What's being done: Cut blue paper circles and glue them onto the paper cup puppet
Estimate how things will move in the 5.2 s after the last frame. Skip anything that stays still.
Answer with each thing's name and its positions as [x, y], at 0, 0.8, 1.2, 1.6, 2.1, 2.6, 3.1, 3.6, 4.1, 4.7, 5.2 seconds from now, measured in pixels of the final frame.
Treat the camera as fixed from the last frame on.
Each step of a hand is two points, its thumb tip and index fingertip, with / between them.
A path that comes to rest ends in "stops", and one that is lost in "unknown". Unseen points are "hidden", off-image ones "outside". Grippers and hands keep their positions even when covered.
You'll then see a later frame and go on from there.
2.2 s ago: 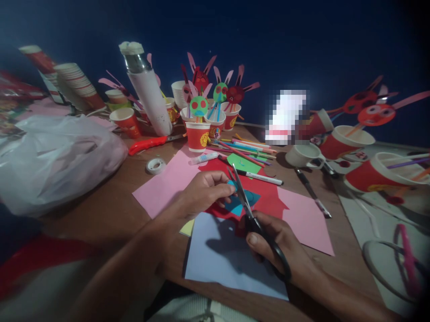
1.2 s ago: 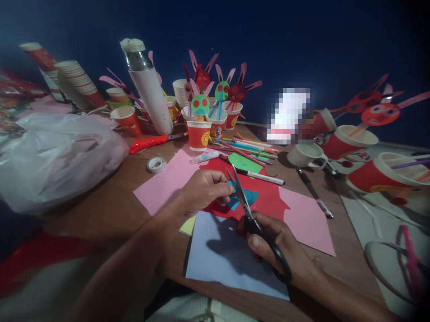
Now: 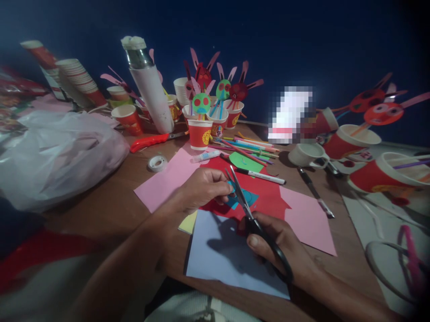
blue paper strip: [243, 199] [243, 198] [242, 198] [242, 199] [242, 199] [243, 199] [245, 193] [247, 193] [250, 198] [251, 200] [250, 203]

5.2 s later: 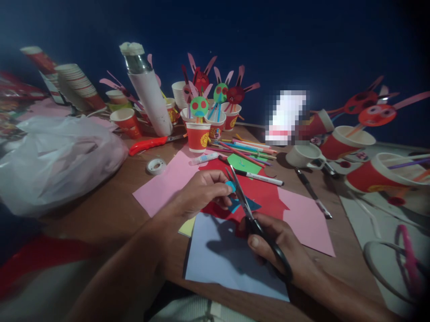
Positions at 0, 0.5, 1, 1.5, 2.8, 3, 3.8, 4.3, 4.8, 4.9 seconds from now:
black-handled scissors: [251, 221] [251, 221] [250, 221] [251, 221] [252, 221] [251, 221] [251, 222] [253, 220] [256, 219] [258, 209]
blue paper strip: [248, 205] [247, 206] [247, 207] [247, 206] [248, 206] [248, 206] [243, 206] [242, 204] [242, 203] [239, 200]
right hand: [244, 241]/[250, 241] [246, 239]/[247, 238] [245, 239]/[249, 240] [244, 238]/[252, 241] [247, 238]/[251, 241] [245, 238]/[252, 242] [241, 243]/[246, 239] [245, 242]/[254, 239] [248, 236]/[255, 236] [252, 224]/[252, 226]

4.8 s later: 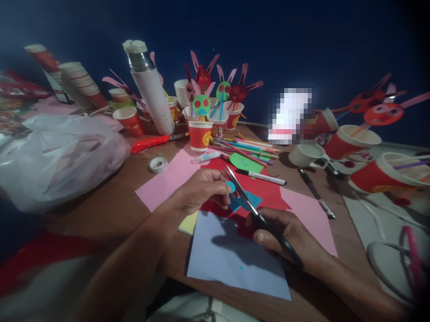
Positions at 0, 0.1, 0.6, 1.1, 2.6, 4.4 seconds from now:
black-handled scissors: [258, 217] [260, 208] [268, 203] [289, 192] [301, 174] hidden
blue paper strip: [245, 201] [241, 198] [242, 195] [243, 203] [265, 201] [258, 154]
small blue paper circle: [230, 187] [230, 186] [230, 176] [233, 176] hidden hidden
left hand: [233, 191]/[229, 190] [233, 190]/[227, 189] [236, 178]/[230, 183] [237, 178]/[232, 183] [238, 203]/[242, 205] [255, 175]/[246, 175]
right hand: [250, 234]/[257, 234] [254, 222]/[254, 225] [268, 217]/[256, 215] [258, 212]/[267, 193] [280, 190]/[279, 181] unknown

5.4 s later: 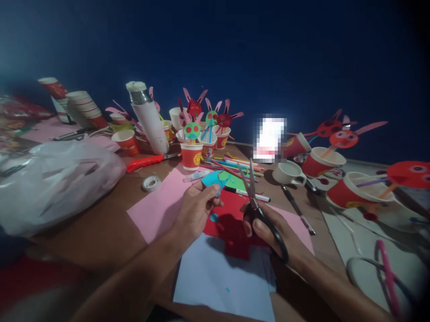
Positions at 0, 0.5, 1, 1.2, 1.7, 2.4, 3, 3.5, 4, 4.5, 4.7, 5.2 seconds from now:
black-handled scissors: [254, 207] [239, 219] stops
left hand: [224, 187]/[217, 188] [228, 191]/[223, 192] [234, 196]/[229, 193] [234, 196]/[230, 192] [233, 197]/[230, 194] [233, 198]/[230, 196] [234, 197]/[229, 199] [234, 198]/[230, 197] [233, 198]/[231, 196] [233, 198]/[230, 196] stops
right hand: [251, 219]/[248, 221] [240, 239]/[236, 237] [239, 237]/[234, 233] [240, 236]/[232, 229] [238, 237]/[232, 228] [239, 237]/[235, 231] [239, 238]/[234, 228] [238, 238]/[236, 233] [237, 239]/[239, 235] stops

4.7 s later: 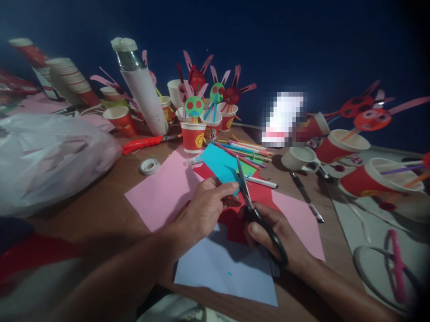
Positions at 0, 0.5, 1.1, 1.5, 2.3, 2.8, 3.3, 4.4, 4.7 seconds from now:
blue paper strip: [220, 164] [220, 164] [221, 164] [221, 164] [222, 165] [225, 164] [226, 162] [228, 166] [229, 166]
left hand: [239, 183]/[236, 181] [240, 183]/[235, 183] [239, 184]/[235, 183] [239, 186]/[232, 185] [238, 186]/[232, 184] [238, 186]/[232, 184] [237, 188]/[233, 186] [236, 188]/[234, 188] [237, 191]/[235, 191]

